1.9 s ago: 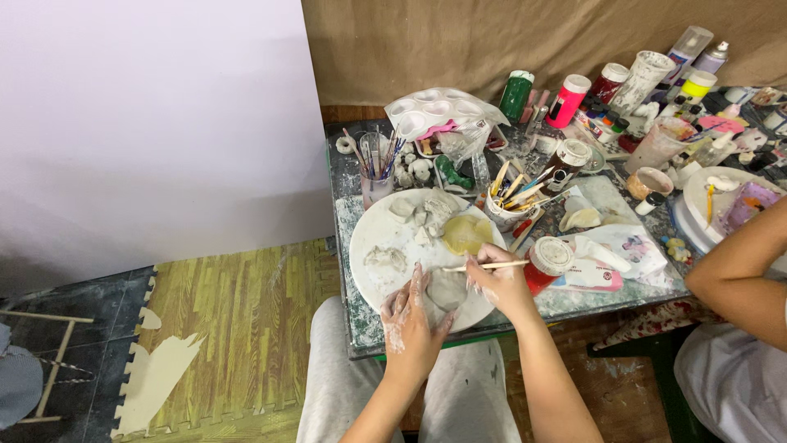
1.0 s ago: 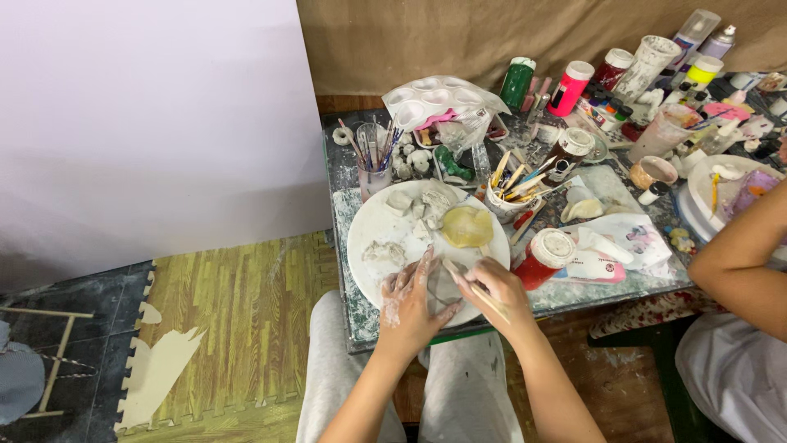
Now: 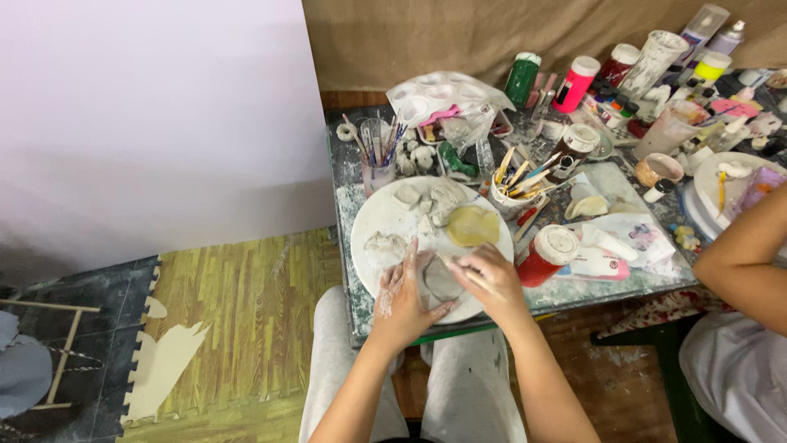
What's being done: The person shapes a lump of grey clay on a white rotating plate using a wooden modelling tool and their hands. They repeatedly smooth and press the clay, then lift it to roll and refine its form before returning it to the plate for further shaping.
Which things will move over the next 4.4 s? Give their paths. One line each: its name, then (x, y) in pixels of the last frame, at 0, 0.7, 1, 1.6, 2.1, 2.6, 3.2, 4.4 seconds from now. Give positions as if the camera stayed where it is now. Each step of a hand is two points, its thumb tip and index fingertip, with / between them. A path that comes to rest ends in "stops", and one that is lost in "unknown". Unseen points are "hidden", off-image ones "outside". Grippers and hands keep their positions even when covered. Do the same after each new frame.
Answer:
wooden modelling tool: (475, 278) (479, 285) (507, 284) (504, 309) (492, 294) (496, 271) (494, 246) (465, 236)
left hand: (455, 307)/(410, 239) (451, 304)/(396, 246) (443, 307)/(406, 253) (443, 307)/(412, 257) (447, 315)/(415, 256) (453, 316)/(419, 256) (448, 316)/(413, 253) (457, 314)/(413, 234)
right hand: (454, 269)/(464, 268) (451, 277)/(464, 277) (478, 276)/(480, 276) (474, 302)/(479, 295) (476, 294)/(478, 286) (479, 273)/(475, 260) (472, 255)/(468, 246) (454, 248)/(454, 242)

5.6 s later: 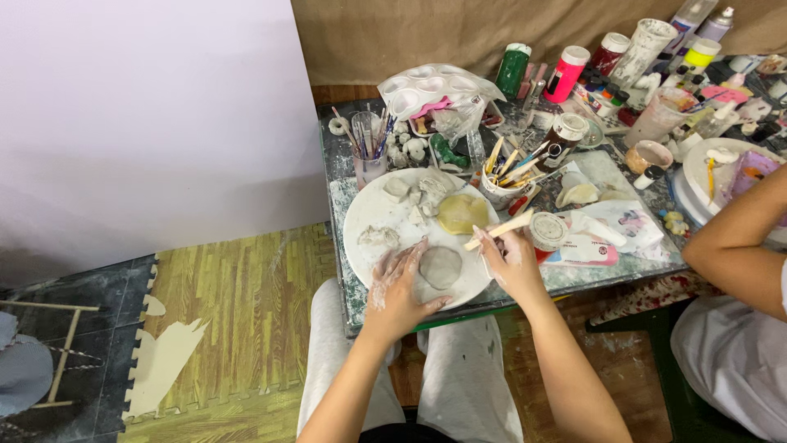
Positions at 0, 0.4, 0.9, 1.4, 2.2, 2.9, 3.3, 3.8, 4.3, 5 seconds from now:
wooden modelling tool: (499, 230) (498, 272) (506, 274) (513, 299) (483, 288) (487, 283) (507, 269) (516, 281) (500, 282) (493, 273)
left hand: (449, 302)/(422, 241) (444, 297)/(407, 254) (450, 307)/(413, 263) (453, 309)/(420, 265) (438, 314)/(402, 248) (441, 315)/(406, 251) (453, 328)/(410, 260) (434, 305)/(403, 259) (442, 302)/(409, 256) (447, 301)/(413, 255)
right hand: (480, 242)/(474, 237) (478, 265)/(481, 272) (484, 267)/(484, 273) (496, 293)/(496, 280) (464, 295)/(457, 287) (469, 291)/(463, 283) (493, 278)/(489, 271) (491, 273)/(497, 280) (481, 265)/(485, 277) (476, 259)/(482, 272)

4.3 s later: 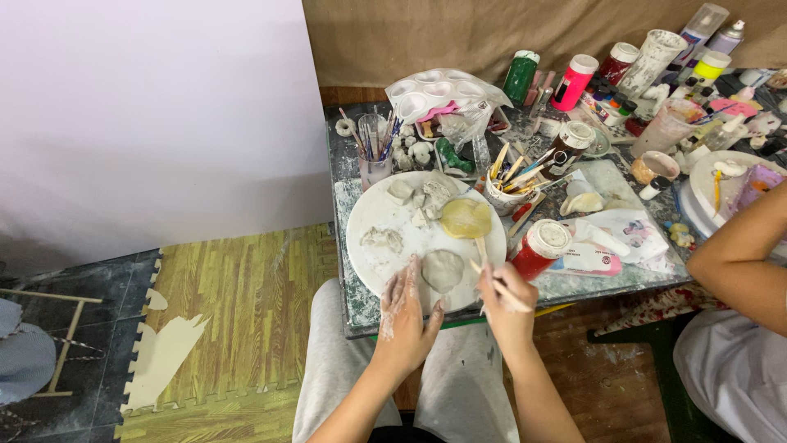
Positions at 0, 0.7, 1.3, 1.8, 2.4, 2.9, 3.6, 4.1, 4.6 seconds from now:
wooden modelling tool: (502, 288) (495, 279) (498, 264) (455, 237) (457, 234) (534, 285) (515, 296) (507, 277) (519, 283)
left hand: (443, 306)/(411, 259) (448, 305)/(415, 258) (443, 299)/(405, 258) (433, 296)/(389, 251) (429, 300)/(385, 257) (440, 306)/(434, 263) (448, 314)/(434, 265) (444, 311)/(422, 260) (461, 304)/(446, 252)
right hand: (483, 270)/(487, 283) (478, 264)/(483, 278) (474, 256)/(479, 267) (430, 252)/(440, 250) (435, 246)/(438, 242) (520, 279)/(519, 269) (501, 291)/(502, 279) (498, 277)/(498, 260) (503, 275)/(502, 264)

